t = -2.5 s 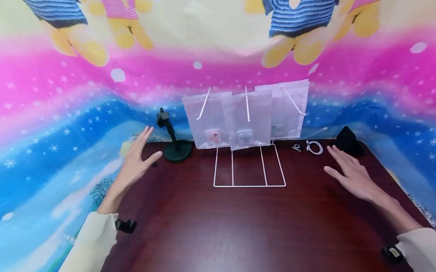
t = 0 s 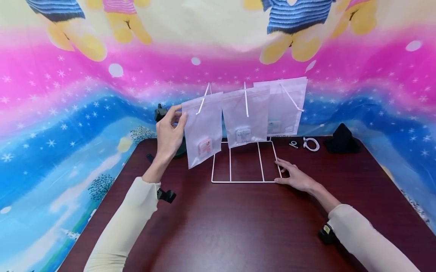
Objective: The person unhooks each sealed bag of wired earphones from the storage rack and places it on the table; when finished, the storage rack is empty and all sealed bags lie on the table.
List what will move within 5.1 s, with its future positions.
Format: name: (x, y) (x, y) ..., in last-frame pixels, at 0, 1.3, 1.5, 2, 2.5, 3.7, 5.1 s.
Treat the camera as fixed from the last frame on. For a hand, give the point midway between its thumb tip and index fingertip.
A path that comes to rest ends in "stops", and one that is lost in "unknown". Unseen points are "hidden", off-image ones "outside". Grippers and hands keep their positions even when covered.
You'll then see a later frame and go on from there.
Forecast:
sealed bag with pink earphones: (203, 128) (193, 151) (200, 158) (210, 169) (219, 175) (222, 178) (237, 180)
left hand: (184, 110) (166, 119) (172, 125) (185, 138) (195, 146) (200, 154) (224, 102)

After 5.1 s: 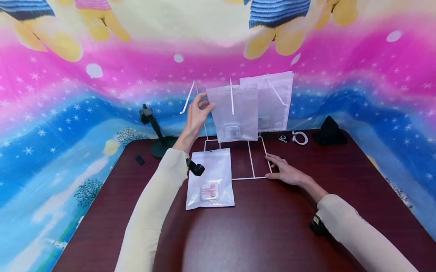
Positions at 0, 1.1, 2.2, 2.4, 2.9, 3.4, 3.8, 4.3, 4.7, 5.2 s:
sealed bag with blue earphones: (234, 113) (237, 135) (214, 152) (193, 159) (158, 176) (158, 181) (157, 183) (161, 187) stops
left hand: (210, 99) (212, 116) (186, 124) (162, 130) (126, 150) unknown

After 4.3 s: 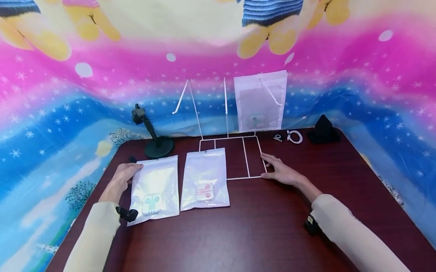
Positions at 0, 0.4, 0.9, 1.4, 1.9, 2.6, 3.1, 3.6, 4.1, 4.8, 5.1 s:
sealed bag with green earphones: (260, 102) (260, 102) (260, 102) (260, 102) (260, 102) (260, 102) (260, 105) (265, 115) (271, 127) (278, 139) (281, 140)
left hand: (138, 166) (137, 166) (149, 149) (193, 148) (199, 152) stops
right hand: (257, 164) (258, 164) (258, 164) (257, 165) (258, 164) (282, 111) (280, 92) (279, 92) (290, 103) (302, 114) (306, 114)

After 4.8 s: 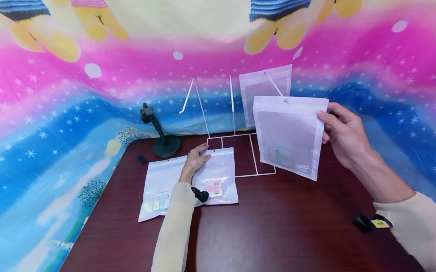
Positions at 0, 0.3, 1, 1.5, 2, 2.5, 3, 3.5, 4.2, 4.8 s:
sealed bag with green earphones: (289, 136) (291, 137) (271, 160) (268, 162) (267, 170) (265, 173) stops
sealed bag with black earphones: (264, 87) (264, 87) (264, 87) (264, 87) (264, 87) (264, 87) (264, 87) (262, 96) (265, 107) (272, 120)
right hand: (313, 110) (316, 110) (289, 134) (283, 136) (278, 142) (280, 142) (293, 94) (289, 75) (290, 85) (304, 97)

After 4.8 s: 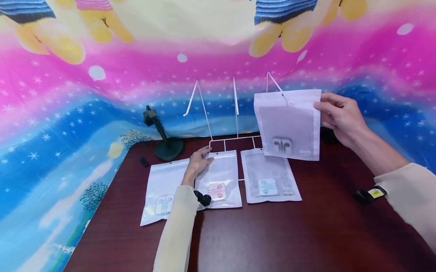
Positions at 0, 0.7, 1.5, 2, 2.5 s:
sealed bag with black earphones: (289, 125) (299, 137) (335, 170) (337, 176) hidden
right hand: (309, 99) (326, 110) (361, 139) (354, 145) unknown

